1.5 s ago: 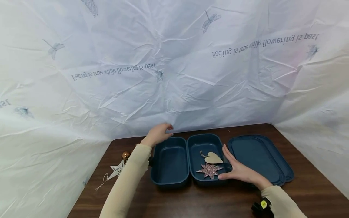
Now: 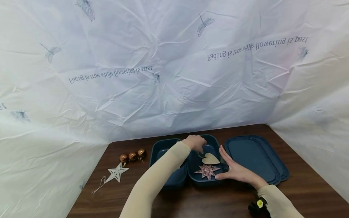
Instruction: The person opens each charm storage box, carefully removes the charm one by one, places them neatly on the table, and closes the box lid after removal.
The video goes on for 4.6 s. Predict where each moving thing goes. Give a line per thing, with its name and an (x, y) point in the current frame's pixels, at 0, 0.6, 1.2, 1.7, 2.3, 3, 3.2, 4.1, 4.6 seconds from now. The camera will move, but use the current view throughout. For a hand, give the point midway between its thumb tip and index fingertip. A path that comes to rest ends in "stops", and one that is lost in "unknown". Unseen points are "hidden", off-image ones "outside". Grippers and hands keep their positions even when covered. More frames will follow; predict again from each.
wooden heart charm: (210, 159) (210, 159) (209, 160) (202, 157) (201, 146) (176, 142) (168, 144) (137, 165) (127, 170)
left hand: (206, 151) (203, 161) (200, 158) (200, 153) (201, 141) (176, 137) (168, 138) (134, 158) (124, 164)

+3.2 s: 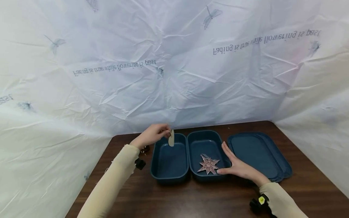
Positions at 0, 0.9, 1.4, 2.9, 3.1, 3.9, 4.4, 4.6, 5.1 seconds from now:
wooden heart charm: (171, 139) (140, 160) (131, 164) stops
left hand: (171, 134) (137, 152) (127, 158) (124, 151) (125, 149) (141, 142) (156, 135) (164, 131) (183, 127)

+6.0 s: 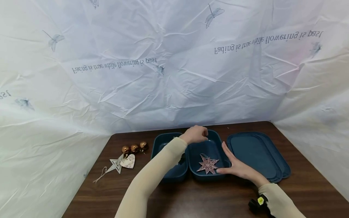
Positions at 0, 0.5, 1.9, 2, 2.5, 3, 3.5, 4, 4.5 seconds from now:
pink glitter star charm: (208, 165) (208, 165) (208, 167) (207, 168) (206, 168) (204, 165) (201, 160) (184, 145) (149, 141)
left hand: (209, 138) (215, 153) (212, 165) (211, 165) (205, 167) (204, 163) (205, 158) (182, 144) (146, 139)

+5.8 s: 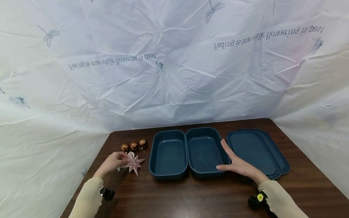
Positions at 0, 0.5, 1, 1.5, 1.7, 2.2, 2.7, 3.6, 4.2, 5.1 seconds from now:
blue box lid: (253, 154) (253, 154) (253, 154) (253, 154) (253, 154) (253, 154) (253, 154) (253, 154) (250, 153) (260, 142)
left hand: (129, 162) (127, 161) (129, 158) (139, 148) (148, 139) (200, 127) (248, 150) (261, 180) (259, 181) (262, 168)

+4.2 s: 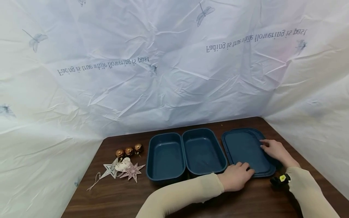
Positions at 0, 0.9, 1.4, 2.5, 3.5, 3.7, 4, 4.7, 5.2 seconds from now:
blue box lid: (245, 151) (255, 139) (247, 131) (205, 130) (204, 147) (204, 149) (204, 150) (212, 150) (215, 150)
blue storage box: (204, 153) (204, 153) (204, 153) (204, 153) (204, 153) (204, 153) (204, 153) (219, 173) (224, 175)
left hand: (255, 179) (258, 165) (241, 138) (191, 99) (191, 125) (191, 129) (191, 130) (201, 130) (199, 139)
right hand: (265, 145) (276, 130) (261, 126) (229, 142) (223, 151) (223, 152) (223, 153) (230, 152) (232, 150)

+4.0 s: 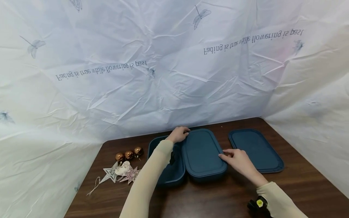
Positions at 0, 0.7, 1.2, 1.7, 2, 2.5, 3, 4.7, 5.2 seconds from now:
blue box lid: (203, 153) (212, 152) (214, 153) (213, 154) (214, 154) (211, 156) stops
blue box lid: (256, 150) (256, 150) (256, 150) (256, 150) (256, 150) (256, 150) (256, 150) (255, 152) (255, 140)
blue storage box: (207, 179) (215, 178) (218, 179) (219, 183) (218, 186) stops
left hand: (191, 132) (200, 132) (199, 141) unknown
right hand: (223, 154) (229, 153) (231, 152) (226, 147) (227, 147) (235, 142) (263, 132) unknown

